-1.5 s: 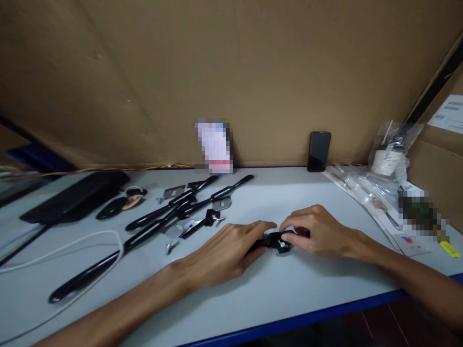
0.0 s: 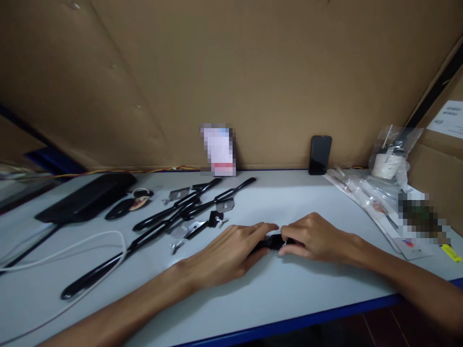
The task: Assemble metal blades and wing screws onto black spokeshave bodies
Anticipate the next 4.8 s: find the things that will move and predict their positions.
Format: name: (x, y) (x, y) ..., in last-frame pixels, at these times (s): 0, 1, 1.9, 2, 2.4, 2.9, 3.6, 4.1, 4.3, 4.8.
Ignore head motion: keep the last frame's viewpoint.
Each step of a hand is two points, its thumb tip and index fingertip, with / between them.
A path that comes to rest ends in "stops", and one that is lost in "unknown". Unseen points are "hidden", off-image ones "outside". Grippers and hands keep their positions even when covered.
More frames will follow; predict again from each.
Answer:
black spokeshave with fitted blade: (275, 242) (301, 206) (292, 192) (289, 189) stops
black spokeshave body: (224, 197) (225, 195) (275, 250) (278, 249) (279, 248) (278, 247) (274, 244) (285, 241) (286, 243) (280, 241)
black cap plate: (216, 219) (216, 219) (216, 219) (216, 219) (216, 219) (214, 217) (269, 202) (280, 224) (286, 221) (287, 224)
silver wing screw: (283, 243) (303, 202) (294, 188) (292, 185) stops
left hand: (266, 247)/(278, 234) (223, 193)/(224, 198) (277, 251)/(273, 258) (278, 252)/(273, 258) (279, 271)/(293, 251) (282, 276)/(295, 251) (272, 242)/(273, 235) (276, 244)/(273, 240) (277, 247)/(276, 241) (270, 245)/(269, 242)
right hand: (278, 254)/(286, 248) (302, 209)/(302, 205) (302, 199)/(293, 196) (300, 200)/(290, 191) (274, 204)/(265, 190) (221, 217)/(201, 202) (267, 207)/(268, 202) (281, 224)/(281, 224) (287, 220)/(279, 211) (284, 221)/(282, 212)

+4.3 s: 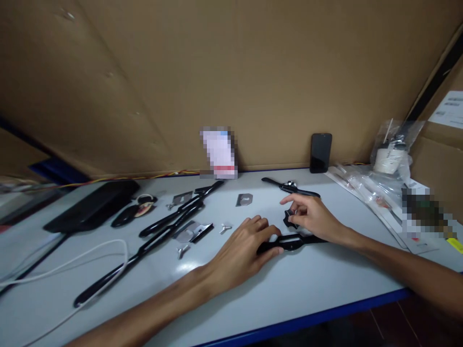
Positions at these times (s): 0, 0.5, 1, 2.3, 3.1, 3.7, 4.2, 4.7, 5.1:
slotted metal blade: (245, 200) (245, 200) (245, 200) (261, 198) (287, 228) (290, 248) (290, 251) stops
left hand: (283, 246)/(281, 240) (275, 245)/(274, 242) (275, 244)/(276, 239) (275, 244)/(271, 240) (274, 249)/(276, 248) (276, 248)/(276, 248) (276, 250)/(275, 249) (271, 249)/(274, 249) (271, 248)/(272, 248)
right hand: (290, 219)/(282, 211) (288, 221)/(286, 211) (293, 213)/(282, 206) (262, 201)/(257, 200) (291, 229)/(283, 226) (292, 232)/(285, 239) (297, 258)/(282, 245) (295, 209)/(292, 203) (296, 211)/(295, 214)

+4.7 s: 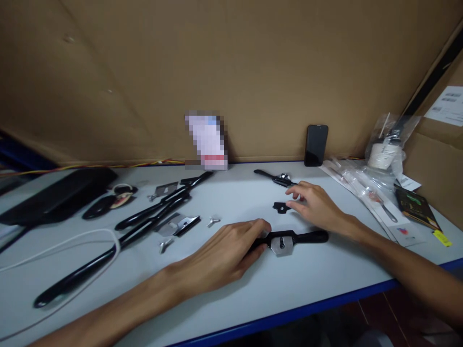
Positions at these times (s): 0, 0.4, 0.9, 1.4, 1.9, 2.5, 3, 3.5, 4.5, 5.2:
black spokeshave body: (281, 239) (281, 238) (278, 240) (281, 239) (283, 239) (282, 239) (277, 241) (274, 241) (278, 240) (270, 243)
black cap plate: (281, 207) (285, 208) (279, 243) (281, 243) (282, 242) (280, 244) stops
silver wing screw: (213, 221) (213, 221) (213, 221) (213, 221) (213, 221) (260, 211) (279, 236) stops
left hand: (262, 242)/(265, 242) (262, 242)/(263, 241) (260, 241)/(260, 242) (261, 242)/(261, 241) (261, 245)/(264, 240) (261, 243)/(263, 241) (261, 241)/(262, 243) (262, 242)/(265, 242) (282, 253)/(277, 233) (272, 246)/(270, 241)
right hand: (288, 203)/(285, 196) (289, 204)/(288, 207) (283, 236)/(282, 240) (288, 217)/(288, 222) (221, 218)/(210, 215) (257, 208)/(261, 209) (281, 240)/(281, 243) (278, 241)/(279, 249) (280, 236)/(281, 239) (276, 237)/(279, 241)

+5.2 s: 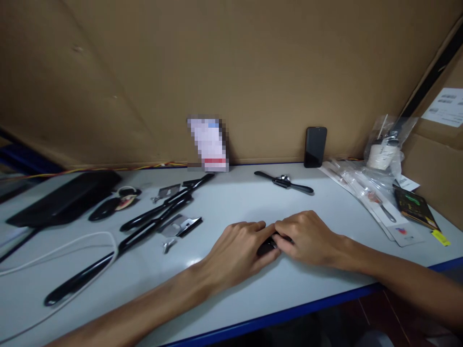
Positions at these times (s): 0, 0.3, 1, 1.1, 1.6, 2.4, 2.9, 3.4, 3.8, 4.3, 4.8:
black spokeshave body: (271, 244) (275, 240) (275, 240) (274, 240) (274, 241) (274, 240) (270, 241) (278, 238) (278, 237) (277, 239) (274, 243)
left hand: (272, 246)/(270, 242) (279, 246)/(273, 237) (280, 246)/(274, 234) (279, 247)/(275, 235) (279, 246)/(275, 235) (279, 247)/(277, 233) (277, 246)/(278, 231) (280, 250)/(277, 231) (281, 251)/(276, 233) (280, 251)/(276, 233) (280, 250)/(271, 240)
right hand: (276, 237)/(279, 242) (286, 237)/(277, 237) (284, 235)/(282, 238) (283, 237)/(288, 245) (282, 232)/(285, 243) (285, 233)/(289, 247) (280, 242)/(285, 256) (294, 237)/(289, 229) (293, 238)/(291, 234) (287, 237)/(278, 235) (274, 234)/(285, 246)

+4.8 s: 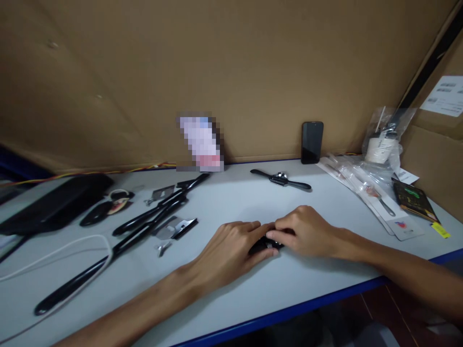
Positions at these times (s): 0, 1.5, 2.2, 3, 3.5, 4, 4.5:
black spokeshave body: (271, 241) (271, 239) (270, 238) (275, 234) (288, 195) (283, 193) (270, 178)
black cap plate: hidden (273, 241) (273, 241) (277, 237) (290, 196) hidden hidden
black cap plate: (186, 228) (186, 228) (186, 228) (186, 228) (186, 228) (183, 220) (239, 214)
left hand: (278, 248)/(269, 238) (278, 249)/(273, 236) (262, 241)/(275, 238) (266, 241)/(277, 231) (187, 184)/(186, 192) (175, 225)/(178, 221) (232, 218)/(238, 213)
right hand: (271, 233)/(282, 244) (279, 245)/(267, 240) (275, 249)/(273, 243) (278, 246)/(275, 231) (293, 201)/(291, 192) (290, 199)/(282, 191) (277, 188)/(268, 175)

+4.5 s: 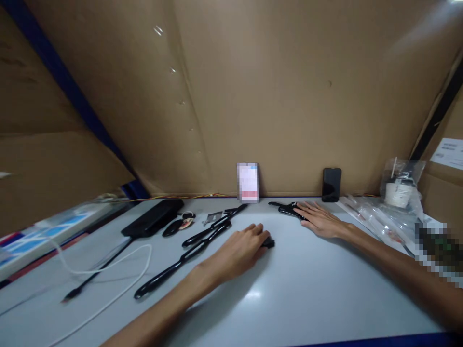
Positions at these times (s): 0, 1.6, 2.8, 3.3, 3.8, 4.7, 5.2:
black spokeshave body: (194, 252) (200, 249) (293, 253) stops
slotted metal blade: (223, 245) (223, 245) (223, 245) (317, 233) (325, 236) stops
black cap plate: (268, 243) hidden (308, 241) stops
left hand: (263, 245)/(267, 242) (227, 236)/(229, 241) (271, 233)/(276, 234) (270, 234)/(275, 236) (277, 240)/(281, 236) (279, 242)/(285, 239) (281, 255)/(288, 243)
right hand: (300, 222)/(293, 210) (289, 256)/(286, 232) (320, 222)/(309, 216) (322, 233)/(313, 220) (327, 241)/(323, 233) (331, 242)/(329, 235) (331, 246)/(329, 234)

